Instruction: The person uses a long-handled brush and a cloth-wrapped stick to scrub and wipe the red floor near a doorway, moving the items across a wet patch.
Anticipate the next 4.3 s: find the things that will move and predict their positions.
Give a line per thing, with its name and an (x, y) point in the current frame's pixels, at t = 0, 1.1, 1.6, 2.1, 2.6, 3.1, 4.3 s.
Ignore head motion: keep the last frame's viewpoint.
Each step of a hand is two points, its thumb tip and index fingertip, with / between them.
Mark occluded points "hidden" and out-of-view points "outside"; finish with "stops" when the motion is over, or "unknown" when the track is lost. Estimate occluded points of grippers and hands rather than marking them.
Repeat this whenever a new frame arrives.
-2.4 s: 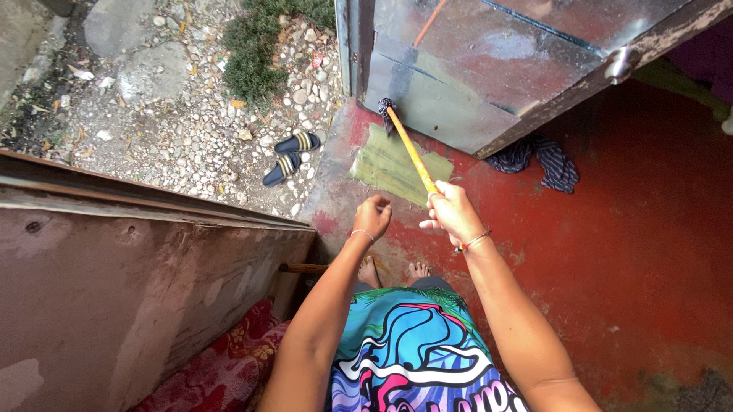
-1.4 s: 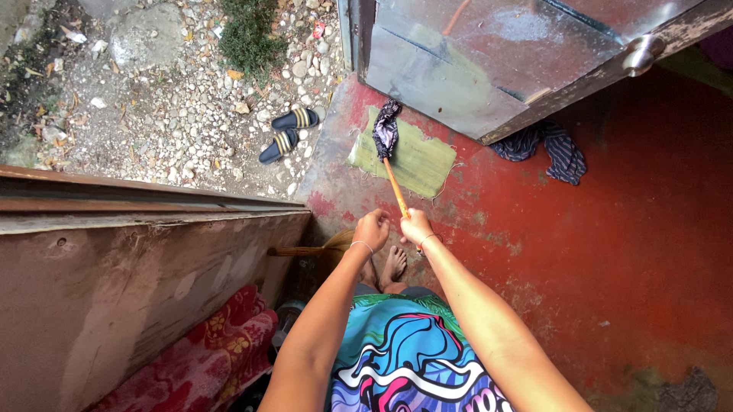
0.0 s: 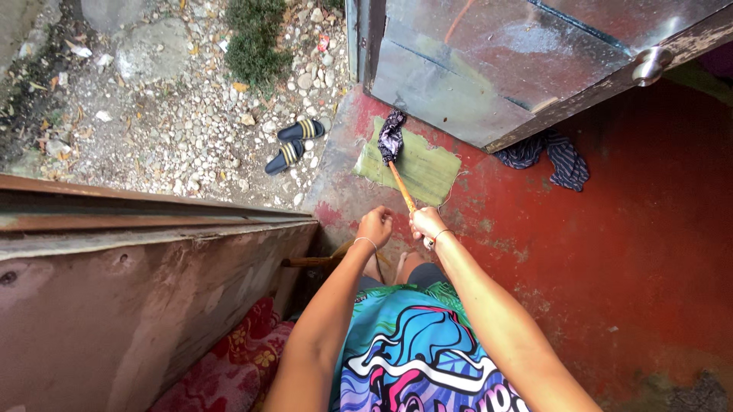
orange stick wrapped with dark patterned cloth: (400, 183) (410, 125) (406, 137) (405, 143) (418, 157) (420, 154) (417, 163)
left hand: (389, 218)/(390, 213) (429, 165)/(420, 147) (442, 178)/(436, 163) (435, 201)/(431, 187) (475, 210)/(467, 191) (452, 200)/(452, 185) (452, 217)/(453, 208)
right hand: (412, 215)/(410, 218) (442, 164)/(438, 168) (447, 180)/(444, 185) (436, 187)/(433, 185) (481, 215)/(473, 206) (452, 201)/(446, 200) (454, 217)/(448, 212)

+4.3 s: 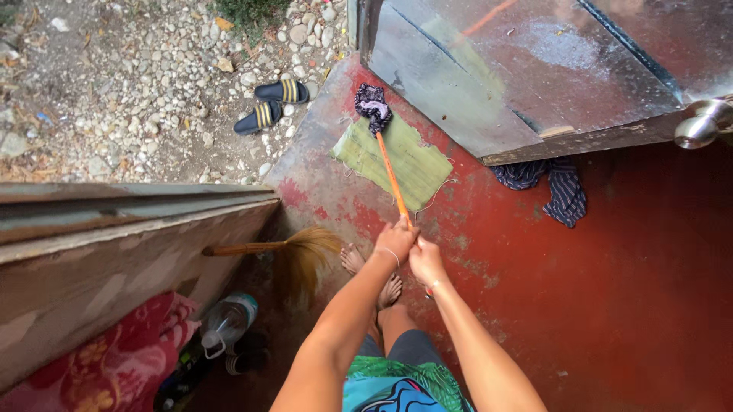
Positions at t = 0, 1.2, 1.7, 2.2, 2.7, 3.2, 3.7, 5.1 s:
orange stick wrapped with dark patterned cloth: (389, 172) (383, 157) (369, 198) (372, 190) (372, 180) (369, 192) (356, 221) (361, 187)
left hand: (414, 242)/(418, 232) (397, 236)/(399, 226) (382, 305)/(386, 292) (386, 259)/(390, 247) (369, 257)/(379, 246) (374, 263)/(382, 252) (359, 302)/(368, 285) (363, 267)/(373, 250)
right hand: (415, 245)/(410, 237) (396, 236)/(389, 232) (379, 305)/(378, 292) (380, 257)/(376, 260) (369, 259)/(366, 263) (369, 265)/(363, 263) (352, 305)/(347, 297) (359, 266)/(357, 258)

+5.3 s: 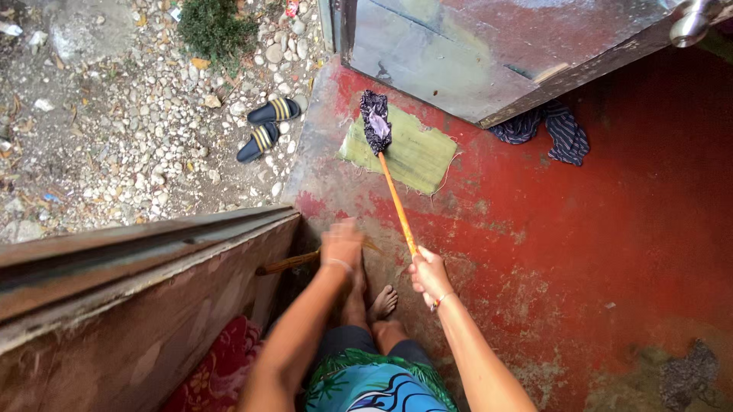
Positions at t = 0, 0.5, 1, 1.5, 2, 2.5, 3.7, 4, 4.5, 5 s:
orange stick wrapped with dark patterned cloth: (393, 191) (359, 206) (338, 213) (344, 212) (403, 220) (399, 201) (410, 192) (403, 191) stops
straw hand broom: (309, 256) (309, 256) (316, 262) (314, 256) (335, 214) (339, 184) (343, 152) (311, 119) (343, 132) (312, 122)
left hand: (355, 244)/(357, 236) (306, 245)/(304, 239) (284, 256)/(278, 248) (288, 261)/(285, 260) (309, 271)/(298, 271) (327, 221)/(315, 224) (362, 173)/(359, 165) (333, 175)/(333, 154) (352, 214)/(351, 197) (341, 178)/(327, 182)
right hand: (415, 255)/(410, 248) (365, 274)/(368, 273) (348, 258)/(348, 262) (370, 265)/(369, 269) (435, 299)/(433, 296) (416, 282)/(416, 283) (428, 284)/(434, 265) (422, 288)/(428, 267) (413, 277)/(421, 257) (418, 277)/(424, 260)

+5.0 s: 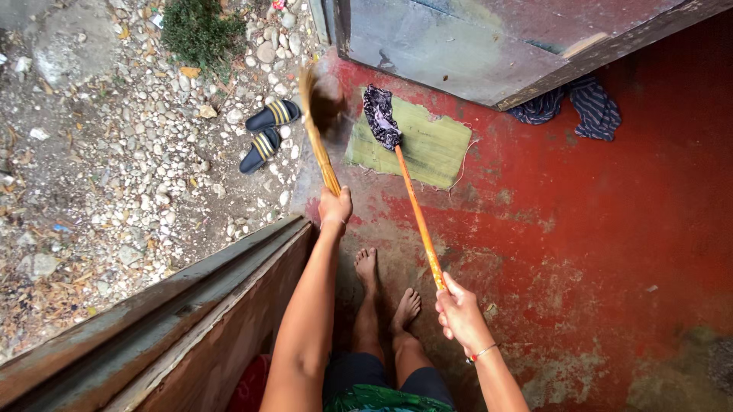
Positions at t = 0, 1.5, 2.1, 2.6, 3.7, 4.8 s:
orange stick wrapped with dark patterned cloth: (412, 197) (423, 195) (423, 197) (435, 194) (407, 188) (433, 225)
straw hand broom: (310, 126) (352, 175) (362, 165) (354, 148) (353, 180) (356, 176)
green rectangular mat: (410, 142) (410, 142) (410, 142) (410, 142) (410, 142) (423, 163)
left hand: (346, 187)/(332, 191) (364, 237)/(351, 219) (369, 210)/(359, 200) (365, 209)/(356, 200) (366, 205)/(366, 205) (364, 209)/(360, 204)
right hand: (439, 294)/(444, 271) (453, 323)/(461, 297) (448, 306)/(451, 278) (461, 300)/(468, 273) (434, 275)/(432, 257) (477, 334)/(477, 308)

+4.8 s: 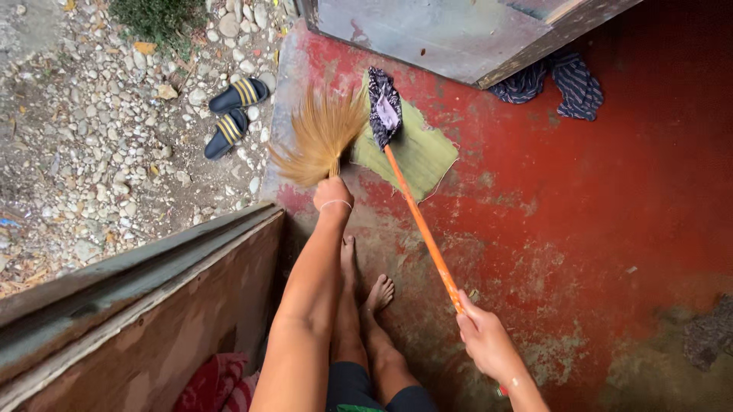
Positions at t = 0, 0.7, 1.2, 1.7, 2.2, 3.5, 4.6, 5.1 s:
orange stick wrapped with dark patterned cloth: (412, 206) (363, 170) (415, 191) (417, 207) (401, 151) (393, 162) (435, 204) (414, 183)
straw hand broom: (332, 158) (311, 135) (342, 160) (341, 165) (351, 163) (347, 159) stops
green rectangular mat: (402, 143) (363, 133) (357, 125) stops
left hand: (341, 193)/(338, 188) (318, 198)/(310, 189) (360, 200)/(358, 197) (362, 199)/(363, 198) (359, 203)/(357, 202) (366, 199)/(365, 199) (365, 210)/(360, 202) (365, 209)/(365, 206)
right hand: (458, 316)/(458, 290) (397, 237)/(398, 220) (480, 304)/(479, 277) (470, 303)/(469, 278) (447, 229)/(444, 217) (437, 236)/(433, 218) (500, 310)/(498, 277) (462, 265)/(460, 242)

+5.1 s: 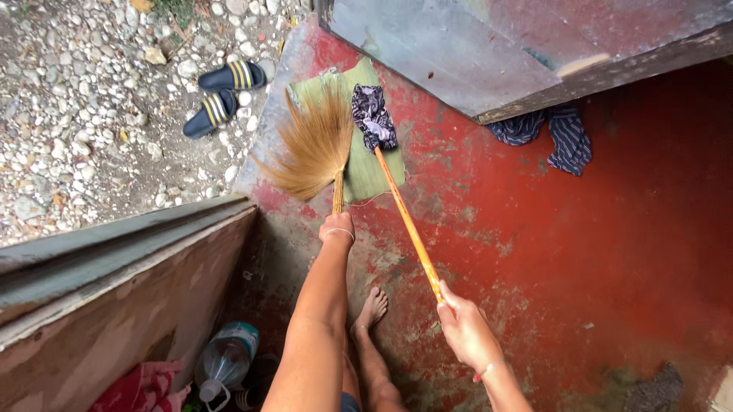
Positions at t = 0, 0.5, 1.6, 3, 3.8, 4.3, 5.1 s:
orange stick wrapped with dark patterned cloth: (404, 209) (389, 169) (399, 225) (406, 239) (399, 192) (397, 196) (392, 236)
straw hand broom: (337, 167) (337, 169) (337, 167) (337, 172) (338, 166) (338, 164) (333, 183)
left hand: (345, 224)/(345, 221) (344, 229)/(344, 223) (349, 232)/(337, 218) (350, 243)/(337, 227) (351, 240)/(337, 222) (344, 235)/(336, 217) (356, 248)/(339, 224)
right hand: (440, 303)/(440, 278) (413, 240)/(411, 228) (412, 281)/(414, 270) (416, 272)/(419, 252) (394, 190)/(397, 184) (392, 214)/(392, 209) (394, 270)/(393, 259)

